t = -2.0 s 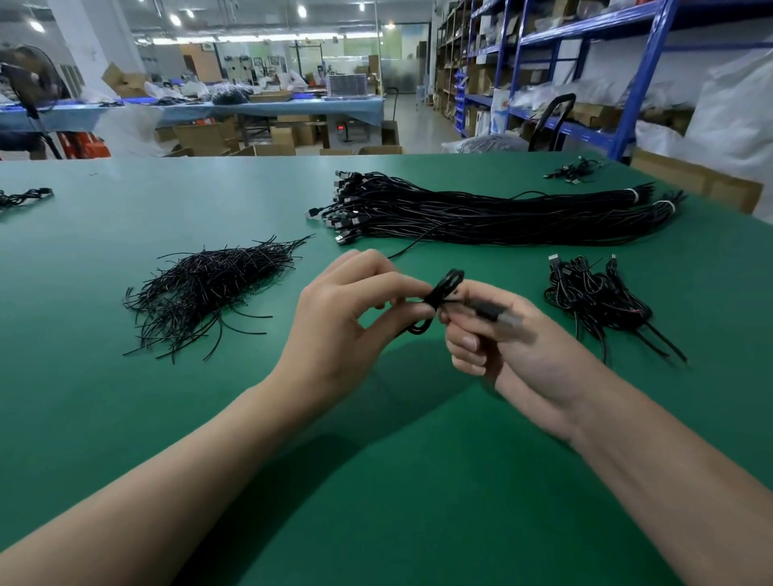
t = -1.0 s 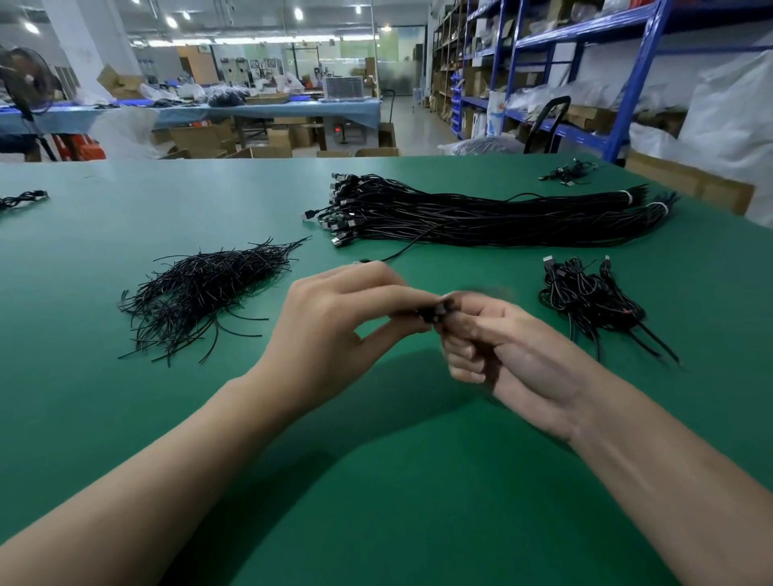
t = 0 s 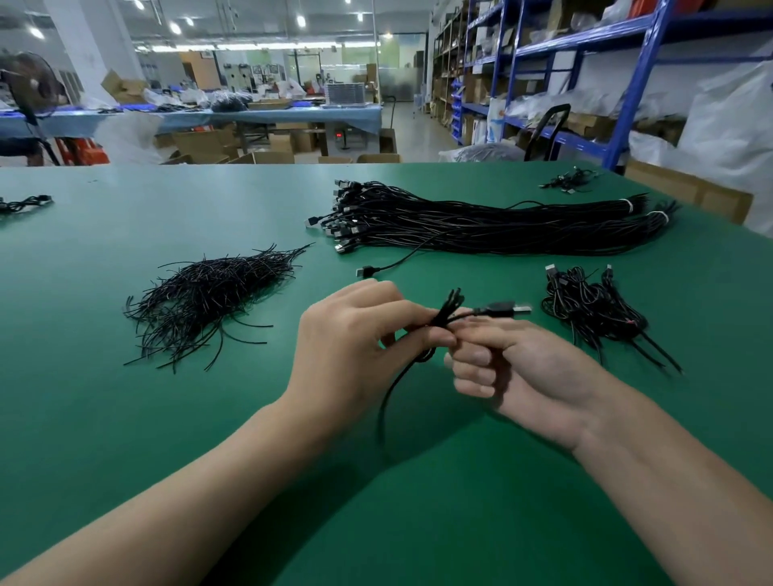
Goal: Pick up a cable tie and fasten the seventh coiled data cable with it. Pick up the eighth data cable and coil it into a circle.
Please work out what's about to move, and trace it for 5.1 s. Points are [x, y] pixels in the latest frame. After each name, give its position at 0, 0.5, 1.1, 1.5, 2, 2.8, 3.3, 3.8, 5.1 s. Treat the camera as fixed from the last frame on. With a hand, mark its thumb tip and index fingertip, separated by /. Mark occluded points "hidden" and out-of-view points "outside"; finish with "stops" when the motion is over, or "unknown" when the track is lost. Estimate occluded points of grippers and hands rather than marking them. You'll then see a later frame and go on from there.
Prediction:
black USB data cable: [440, 323] [411, 306] [586, 257] [602, 304] [595, 303] stops
black USB data cable: [418, 249] [418, 249] [418, 249] [418, 249] [416, 241] [411, 231] [374, 231] [447, 261] [388, 211]
left hand: [450, 324]/[432, 319] [416, 296]/[422, 310] [411, 296]/[437, 311] [416, 313]/[433, 323] [389, 275]/[379, 256] [342, 236]/[344, 247] [344, 267]/[343, 272] [425, 340]/[407, 349] [364, 124]/[372, 156]
right hand: [447, 330]/[454, 334] [429, 313]/[418, 344] [568, 241]/[579, 272] [590, 274]/[646, 309] [440, 281]/[445, 280] [405, 255]/[433, 233] [391, 250]/[377, 246] [445, 261]/[416, 259] [406, 283]/[402, 315]

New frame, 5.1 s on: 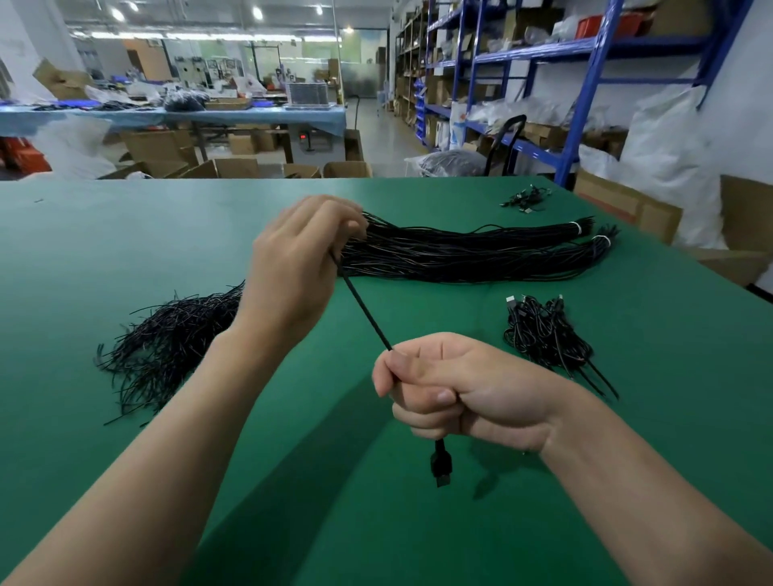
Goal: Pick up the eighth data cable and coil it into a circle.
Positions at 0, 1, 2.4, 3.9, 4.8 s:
black USB data cable: [368, 314] [419, 375] [432, 354] [465, 336] [433, 403]
left hand: [340, 206]/[347, 227] [407, 355]/[410, 358] [410, 341]/[426, 344] [440, 382]/[459, 396] [390, 368]/[403, 360]
right hand: [384, 358]/[383, 392] [424, 406]/[415, 430] [434, 359]/[412, 394] [467, 275]/[430, 289] [420, 382]/[418, 423]

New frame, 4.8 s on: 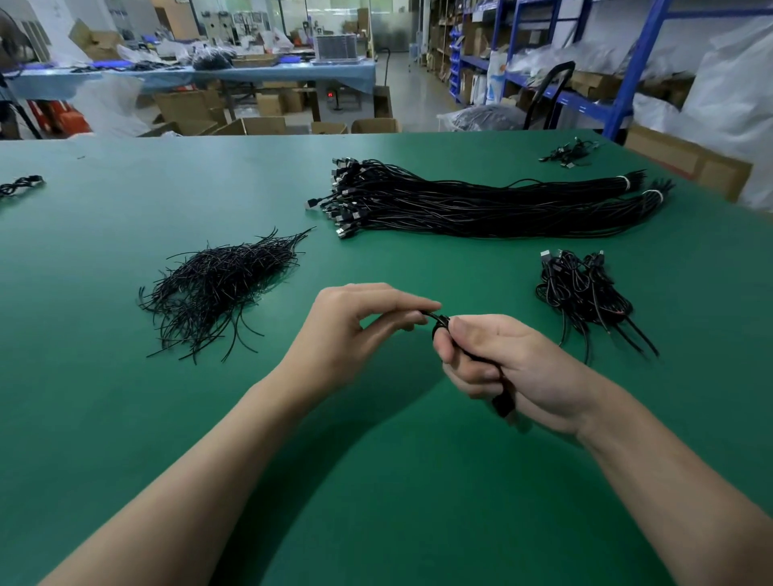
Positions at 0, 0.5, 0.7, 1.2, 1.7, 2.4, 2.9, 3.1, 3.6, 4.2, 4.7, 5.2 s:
black USB data cable: [459, 343] [467, 368] [434, 357] [445, 361] [459, 369] [432, 342] [423, 353] [419, 365] [435, 329] [443, 315] [432, 333] [424, 340]
left hand: [416, 310]/[429, 303] [430, 329]/[429, 337] [427, 337]/[427, 346] [433, 325]/[426, 337] [439, 325]/[432, 337] [428, 338]/[416, 335] [422, 337]/[406, 364] [426, 341]/[414, 382] [412, 320]/[392, 354] [435, 305]/[442, 351] [428, 304]/[439, 311] [426, 310]/[434, 331]
right hand: [447, 323]/[443, 362] [438, 335]/[435, 373] [440, 332]/[439, 364] [442, 326]/[432, 350] [447, 335]/[456, 385] [432, 354]/[457, 370] [417, 358]/[440, 363] [413, 362]/[416, 357] [442, 336]/[446, 327] [441, 301]/[428, 326] [423, 324]/[409, 335] [421, 334]/[407, 355]

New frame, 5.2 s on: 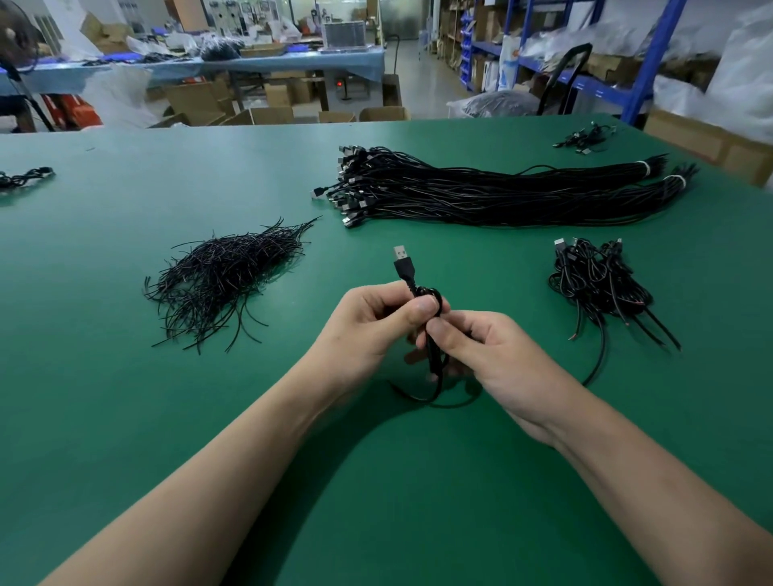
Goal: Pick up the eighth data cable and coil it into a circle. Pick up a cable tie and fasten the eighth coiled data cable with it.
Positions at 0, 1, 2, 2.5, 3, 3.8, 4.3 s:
black USB data cable: [432, 330] [437, 329] [444, 305] [444, 301] [433, 307] [423, 300] [421, 335]
black twist tie: hidden hidden [269, 317] [421, 301] [447, 311] [451, 304] [431, 339]
left hand: [435, 298]/[443, 320] [423, 291]/[441, 313] [263, 313]/[267, 312] [419, 302]/[424, 304] [438, 319]/[441, 321] [434, 295]/[442, 302] [431, 357]/[435, 323]
right hand: [429, 323]/[415, 345] [435, 314]/[416, 347] [452, 314]/[453, 348] [450, 308]/[449, 342] [443, 323]/[441, 348] [435, 314]/[427, 346] [430, 339]/[435, 371]

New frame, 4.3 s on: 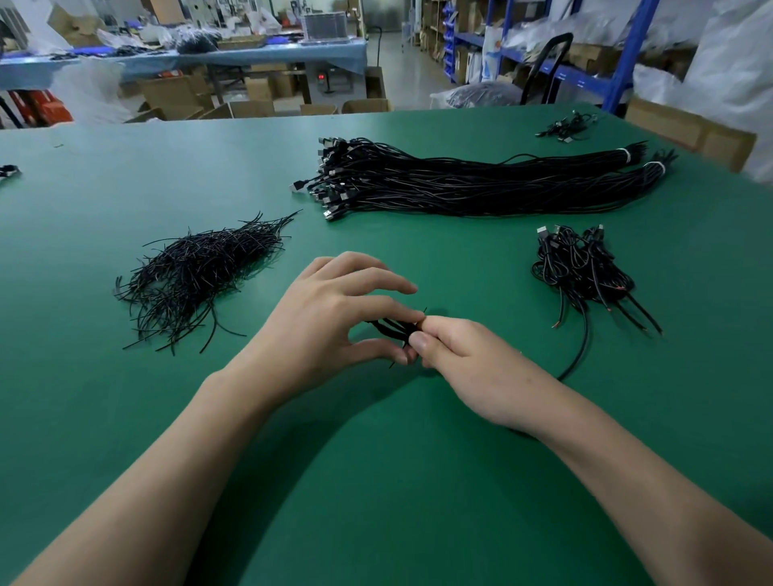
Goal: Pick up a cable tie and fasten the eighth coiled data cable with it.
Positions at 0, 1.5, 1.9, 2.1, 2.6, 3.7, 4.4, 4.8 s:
black USB data cable: [402, 329] [405, 333] [415, 327] [403, 337] [413, 310] [434, 282] [415, 284] [411, 295]
black twist tie: [413, 332] [418, 340] [422, 332] [423, 329] [425, 321] [437, 299] [427, 308] [421, 318]
left hand: [413, 350]/[417, 315] [424, 348]/[411, 333] [425, 333]/[417, 325] [420, 339]/[408, 337] [432, 325]/[412, 273] [420, 300]/[424, 297] [414, 286]/[410, 296] [398, 283]/[405, 302]
right hand: [412, 332]/[418, 365] [417, 329]/[426, 359] [427, 316]/[433, 353] [410, 325]/[431, 361] [421, 303]/[440, 340] [444, 274]/[450, 317] [429, 287]/[443, 329] [429, 284]/[430, 329]

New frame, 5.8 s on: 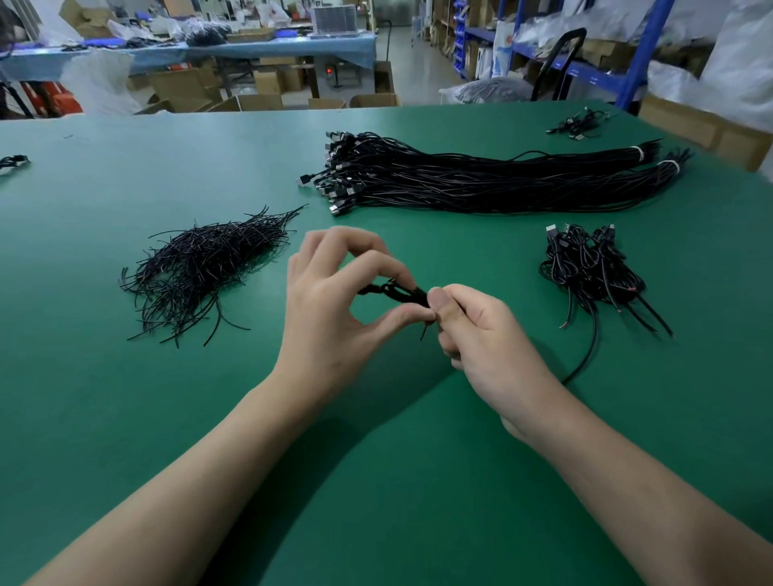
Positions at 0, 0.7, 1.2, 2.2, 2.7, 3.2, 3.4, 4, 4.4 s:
black USB data cable: [417, 297] [440, 279] [435, 287] [429, 308] [431, 306] [434, 315] [424, 304] [438, 314] [427, 308]
black twist tie: [426, 326] [444, 295] [436, 298] [420, 306] [422, 307] [426, 314] [416, 303] [427, 309] [418, 311]
left hand: [433, 299]/[404, 287] [441, 294]/[424, 288] [406, 276]/[410, 299] [411, 305]/[403, 312] [417, 308]/[412, 315] [415, 313]/[409, 315] [409, 303]/[402, 307] [415, 303]/[407, 304] [410, 312]/[407, 322]
right hand: [433, 289]/[437, 332] [454, 272]/[447, 309] [446, 280]/[443, 316] [422, 299]/[418, 339] [430, 321]/[420, 281] [431, 291]/[436, 308] [440, 305]/[425, 269] [432, 295]/[434, 334] [433, 315]/[415, 293]

